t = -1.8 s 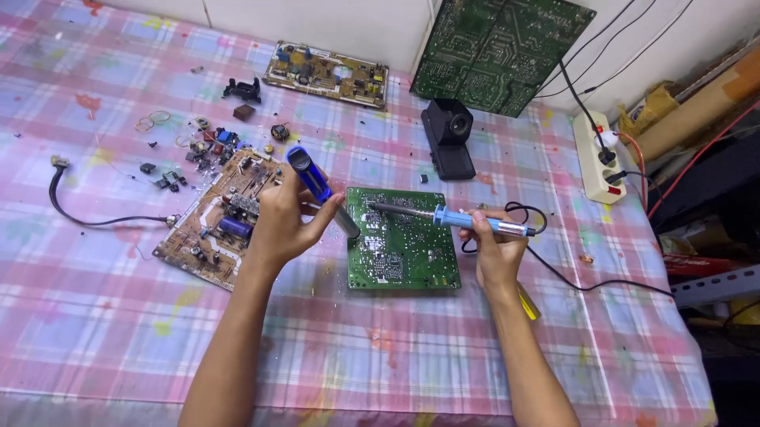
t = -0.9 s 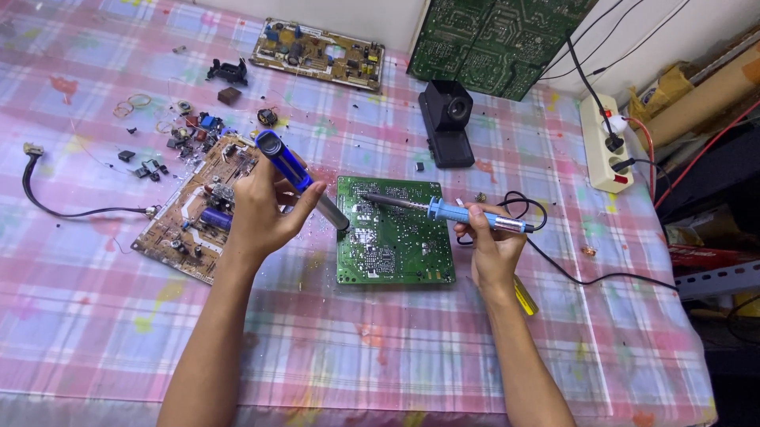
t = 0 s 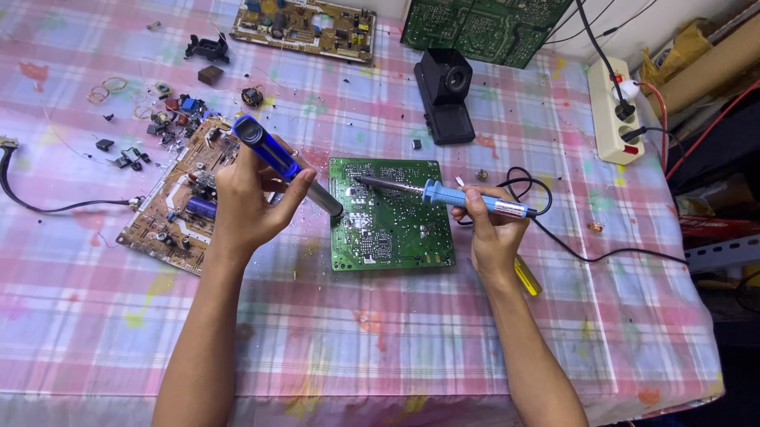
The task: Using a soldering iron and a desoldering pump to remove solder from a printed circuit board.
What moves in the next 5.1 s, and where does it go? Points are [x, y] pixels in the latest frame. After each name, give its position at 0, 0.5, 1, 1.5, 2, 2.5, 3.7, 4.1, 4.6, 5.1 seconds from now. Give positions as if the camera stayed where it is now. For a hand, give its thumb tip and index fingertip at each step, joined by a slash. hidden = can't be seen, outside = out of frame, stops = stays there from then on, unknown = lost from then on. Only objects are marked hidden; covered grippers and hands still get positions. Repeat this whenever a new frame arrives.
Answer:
light blue soldering iron: [442, 195] [443, 195] [426, 153] [400, 107] [430, 136] [445, 193] [444, 193] [401, 114] [394, 97] [386, 99]
left hand: [309, 171]/[282, 153] [309, 169]/[284, 153] [310, 170]/[286, 155] [316, 179]/[288, 156] [314, 175]/[288, 160] [317, 172]/[291, 155] [313, 175]/[285, 157] [319, 180]/[290, 155] stops
right hand: [469, 189]/[467, 190] [469, 191]/[466, 190] [428, 155]/[431, 147] [388, 88]/[403, 101] [437, 114]/[436, 120] [468, 187]/[464, 188] [468, 186]/[464, 190] [394, 91]/[401, 98] [391, 72]/[405, 89] [379, 87]/[384, 85]

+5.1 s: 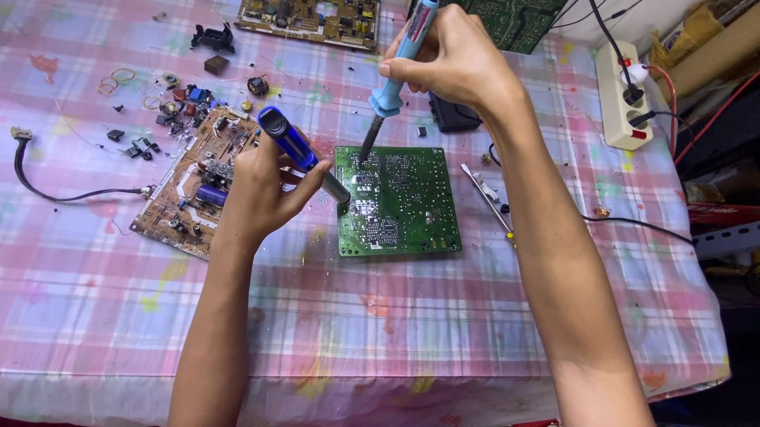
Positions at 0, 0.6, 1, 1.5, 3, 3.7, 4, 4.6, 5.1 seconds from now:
light blue soldering iron: [392, 83] [387, 91] [399, 89] [392, 85] [452, 161] stops
right hand: [384, 71]/[390, 69] [375, 84]/[380, 75] [386, 78]/[414, 80] [374, 75]/[404, 78] [474, 147]/[474, 154] stops

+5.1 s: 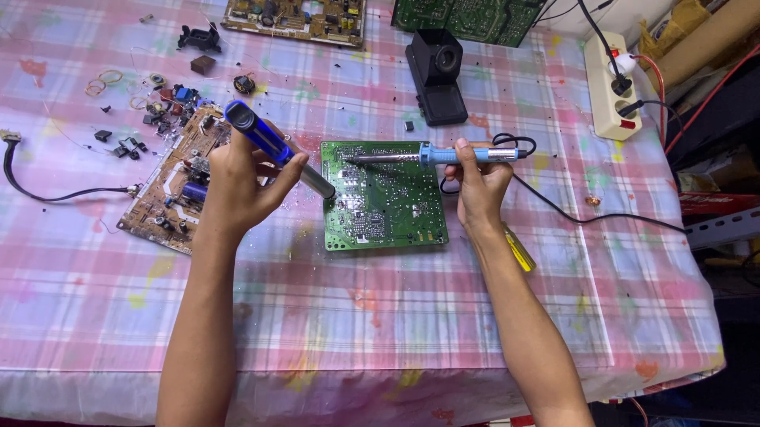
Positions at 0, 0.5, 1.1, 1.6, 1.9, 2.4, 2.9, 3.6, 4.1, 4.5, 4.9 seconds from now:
light blue soldering iron: [435, 155] [426, 130] [377, 82] [375, 85] [379, 74] [376, 83] [381, 90] [425, 118] [395, 100] [391, 100] [402, 89]
right hand: [458, 139]/[458, 149] [428, 108]/[434, 122] [363, 77]/[370, 70] [364, 88]/[367, 76] [361, 72]/[374, 71] [367, 89]/[370, 79] [371, 95]/[375, 82] [428, 110]/[429, 100] [389, 104]/[389, 89] [387, 106]/[385, 91] [397, 80]/[407, 89]

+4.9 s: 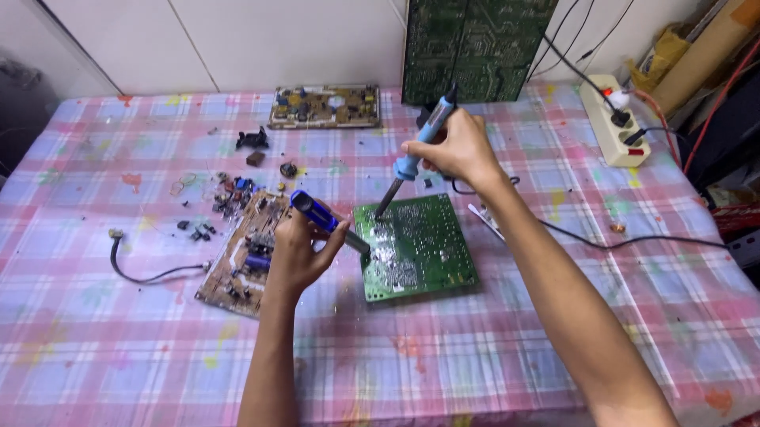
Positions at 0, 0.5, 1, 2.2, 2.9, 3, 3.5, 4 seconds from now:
light blue soldering iron: [413, 157] [412, 168] [455, 212] [453, 209] [454, 213] [454, 212] [453, 211] [450, 204]
blue and silver desoldering pump: [331, 224] [333, 224] [331, 222] [327, 221] [267, 213] [269, 220] [280, 229] [278, 224]
left hand: [344, 223]/[323, 213] [348, 224]/[327, 213] [344, 221]/[322, 212] [342, 221]/[320, 209] [257, 198]/[265, 198] [230, 216]/[268, 215] [243, 216]/[278, 212] [266, 209]/[243, 213]
right hand: [408, 151]/[418, 156] [407, 169]/[409, 159] [468, 199]/[471, 201] [465, 198]/[468, 202] [467, 203]/[470, 206] [467, 202]/[469, 205] [469, 199]/[470, 202] [461, 190]/[463, 195]

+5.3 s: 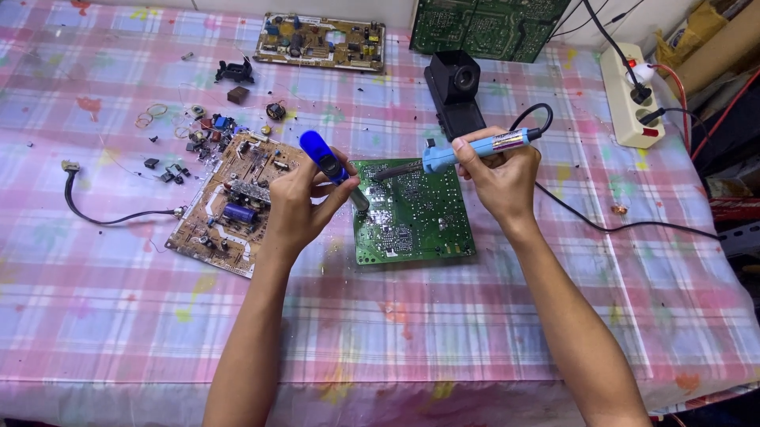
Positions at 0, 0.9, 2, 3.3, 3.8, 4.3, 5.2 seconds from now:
light blue soldering iron: [449, 155] [444, 149] [438, 140] [408, 122] [391, 108] stops
left hand: [358, 180]/[345, 162] [357, 180]/[343, 163] [356, 181]/[344, 164] [367, 192]/[355, 169] stops
right hand: [455, 138]/[457, 140] [448, 130]/[452, 133] [442, 122]/[444, 126] [398, 110]/[414, 120] [379, 103]/[404, 112] [382, 116]/[393, 113] [383, 115]/[389, 113]

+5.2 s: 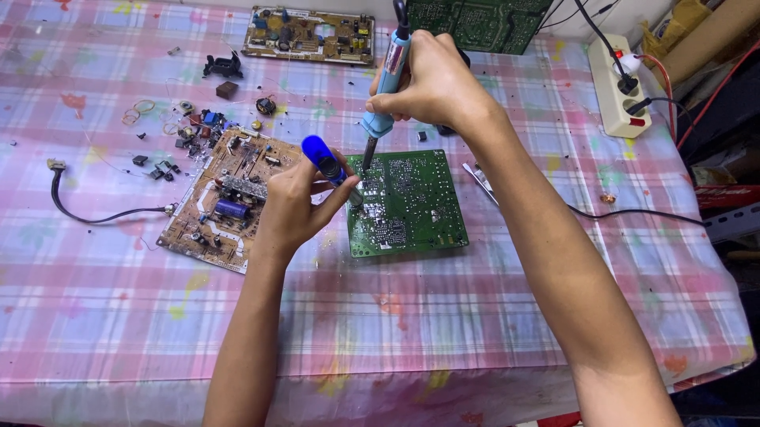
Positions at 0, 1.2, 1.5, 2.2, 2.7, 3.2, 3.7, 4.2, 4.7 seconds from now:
light blue soldering iron: [382, 106] [450, 166] [450, 170] [444, 175] [440, 196] [428, 214] stops
blue and silver desoldering pump: [336, 173] [336, 174] [336, 173] [336, 174] [319, 168] [322, 166] [326, 167] stops
left hand: [355, 182]/[340, 161] [354, 178]/[342, 164] [354, 178]/[342, 162] [355, 179]/[343, 161] [339, 166]/[316, 155] [340, 166]/[315, 152] [345, 168]/[321, 155] [345, 166]/[320, 155] [350, 168]/[326, 155]
right hand: [374, 106]/[381, 105] [462, 155]/[463, 158] [465, 158]/[465, 160] [459, 163]/[459, 165] [450, 195]/[453, 194] [430, 220]/[433, 220] stops

